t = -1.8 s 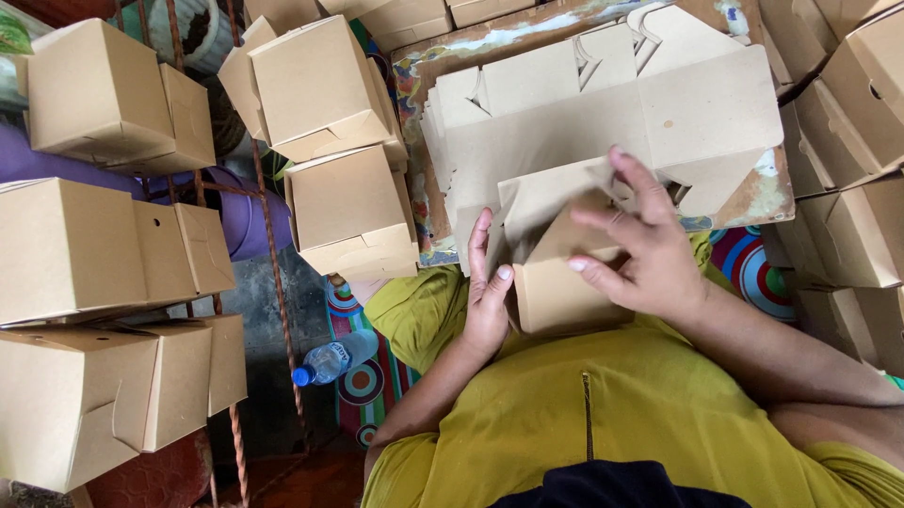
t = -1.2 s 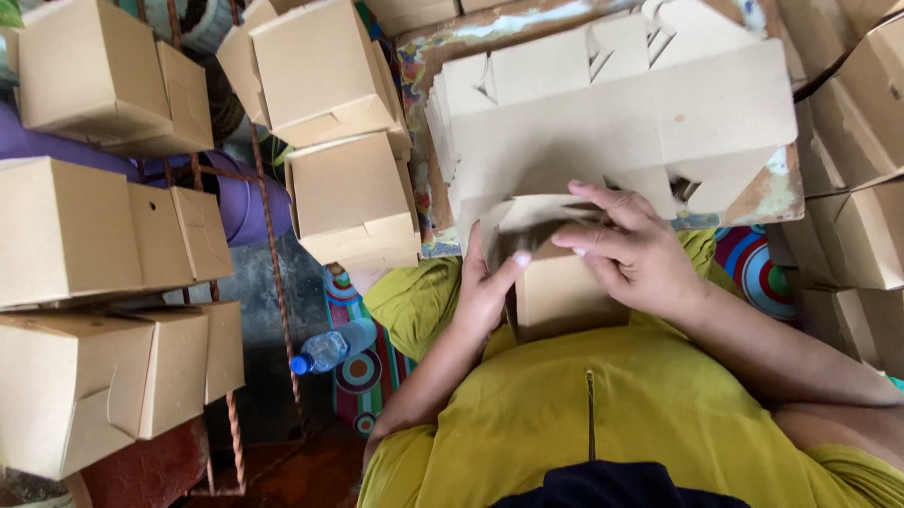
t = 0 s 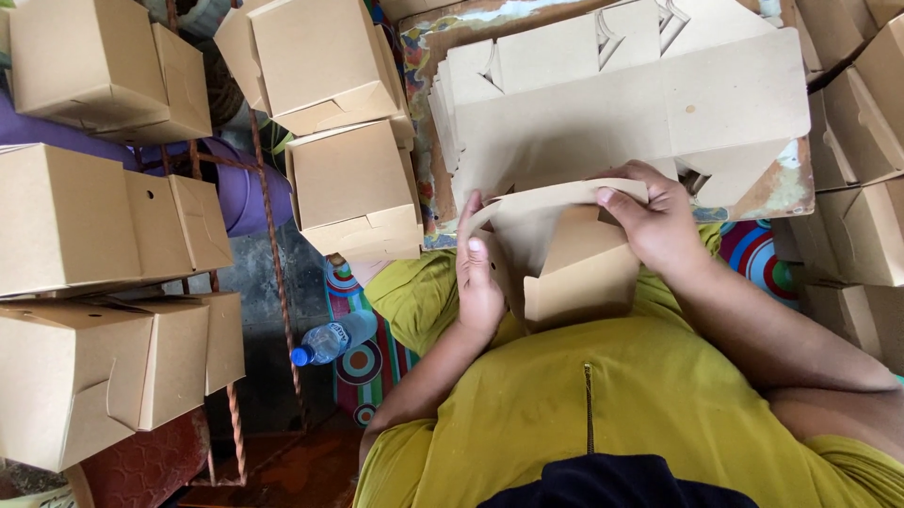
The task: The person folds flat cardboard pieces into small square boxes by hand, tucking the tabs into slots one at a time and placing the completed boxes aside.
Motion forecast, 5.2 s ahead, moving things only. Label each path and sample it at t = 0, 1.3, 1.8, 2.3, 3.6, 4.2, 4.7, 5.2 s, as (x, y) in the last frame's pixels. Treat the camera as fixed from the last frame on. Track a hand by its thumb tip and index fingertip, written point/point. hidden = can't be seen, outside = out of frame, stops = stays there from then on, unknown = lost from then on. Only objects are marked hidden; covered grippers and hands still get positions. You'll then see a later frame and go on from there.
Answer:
brown cardboard box: (568, 254) (576, 266) (575, 267) (567, 268) (562, 271) (575, 271) stops
left hand: (469, 235)/(470, 193) (530, 241)/(503, 212) (524, 237)/(510, 220) (506, 236)/(506, 212) (547, 269)/(503, 218) (562, 264)/(520, 200) (549, 257)/(518, 207) (546, 254)/(522, 211)
right hand: (594, 194)/(591, 178) (636, 194)/(615, 190) (593, 199)/(593, 195) (576, 224)/(560, 212) (586, 251)/(570, 248) (597, 270)/(585, 245) (593, 288)/(593, 258) (589, 275)/(601, 270)

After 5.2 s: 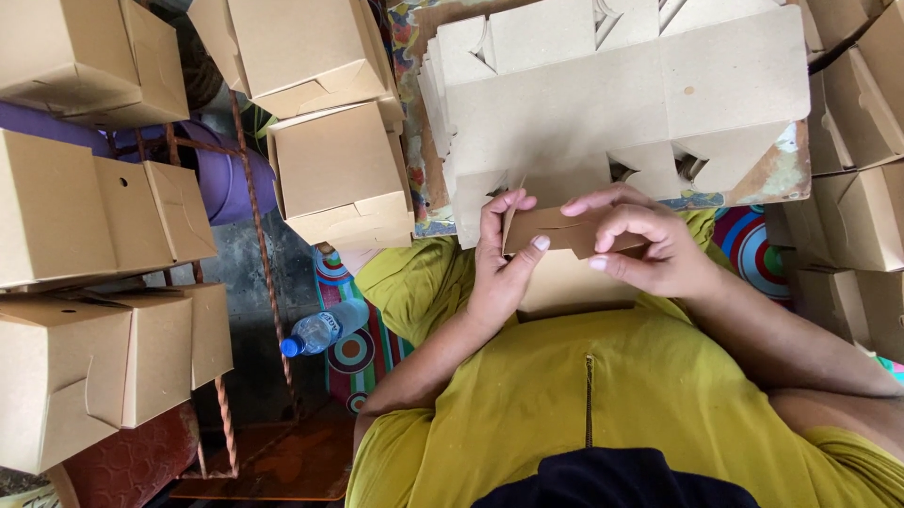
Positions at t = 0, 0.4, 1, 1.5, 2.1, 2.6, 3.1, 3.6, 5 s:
brown cardboard box: (572, 258) (578, 260) (574, 258) (573, 259) (577, 253) (568, 247) (633, 174) (801, 245) (774, 235)
left hand: (545, 239)/(520, 193) (552, 247)/(528, 195) (528, 242)/(533, 221) (519, 239)/(530, 231) (549, 232)/(541, 187) (546, 276)/(501, 192) (515, 304)/(475, 201) (483, 295)/(480, 306) (457, 271)/(484, 279)
right hand: (589, 260)/(602, 254) (584, 242)/(594, 224) (584, 238)/(592, 217) (590, 212)/(586, 211) (580, 230)/(579, 220) (623, 233)/(628, 168) (681, 232)/(699, 192) (884, 194)/(857, 191) (875, 228)/(807, 220)

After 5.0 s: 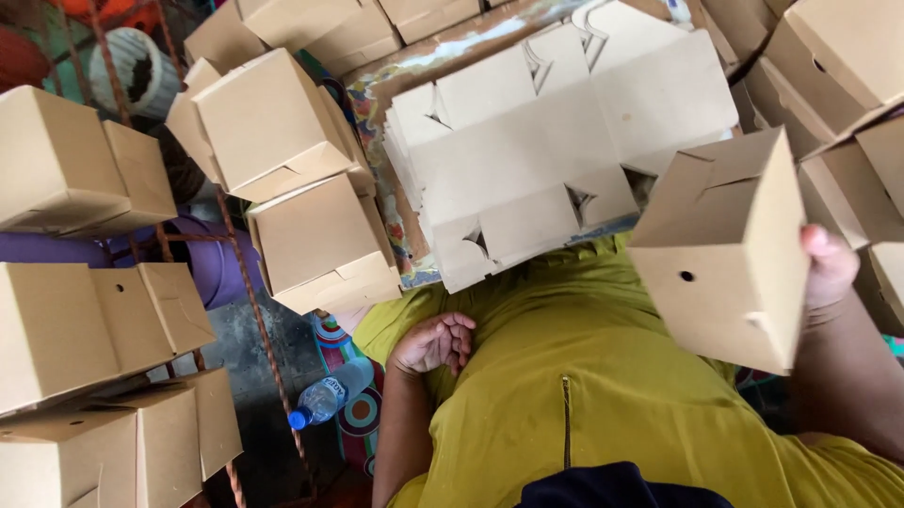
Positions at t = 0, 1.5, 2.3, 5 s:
brown cardboard box: (723, 251) (555, 197) (470, 163) (224, 88)
left hand: (443, 325)/(472, 328) (445, 327)/(473, 328) (446, 322)/(475, 323) (462, 358)/(465, 335)
right hand: (810, 233)/(748, 233) (622, 196)/(584, 181) (541, 171)/(544, 182) (879, 426)/(847, 440)

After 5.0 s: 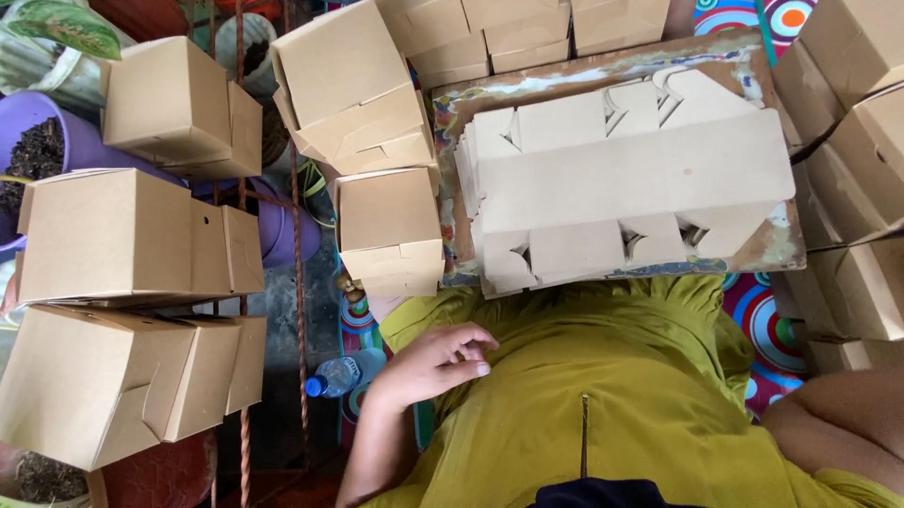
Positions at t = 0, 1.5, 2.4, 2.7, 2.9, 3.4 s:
brown cardboard box: (346, 82) (428, 118) (723, 258) (750, 336) (762, 386) (737, 395)
left hand: (489, 366)/(494, 346) (496, 334)/(397, 206) (509, 359)/(495, 376) (510, 356)/(497, 371) (511, 357)/(498, 371) (505, 351)/(494, 365)
right hand: (901, 477)/(869, 488) (525, 164)/(528, 108) (799, 307)/(733, 255) (836, 333)/(772, 297) (820, 347)/(768, 325) (774, 363)/(742, 373)

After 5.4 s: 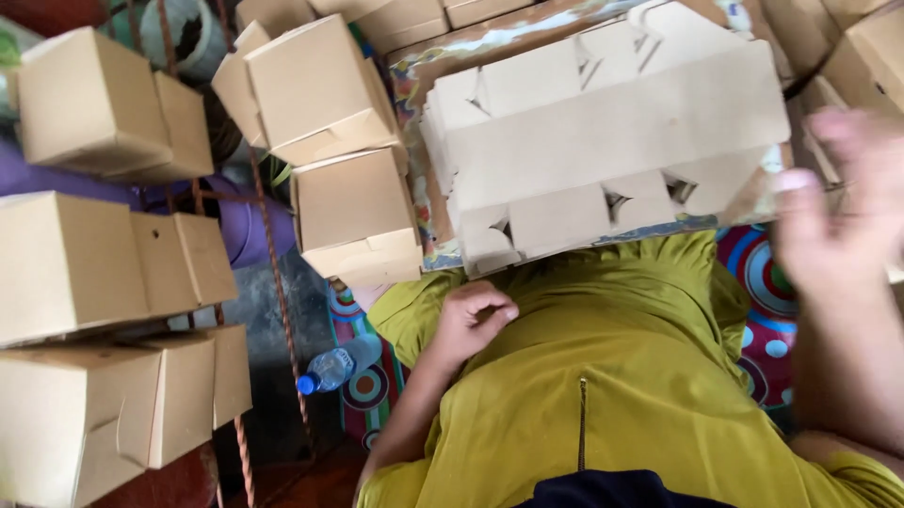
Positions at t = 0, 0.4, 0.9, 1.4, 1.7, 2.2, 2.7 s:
flat die-cut cardboard sheet: (612, 137) (604, 138) (599, 140) (594, 137) (595, 134) (603, 132) (641, 123)
left hand: (513, 305)/(514, 314) (502, 235)/(450, 190) (500, 229)/(446, 186) (471, 199)/(438, 169) (466, 188)/(441, 168) (478, 199)/(453, 171) (469, 240)/(470, 239)

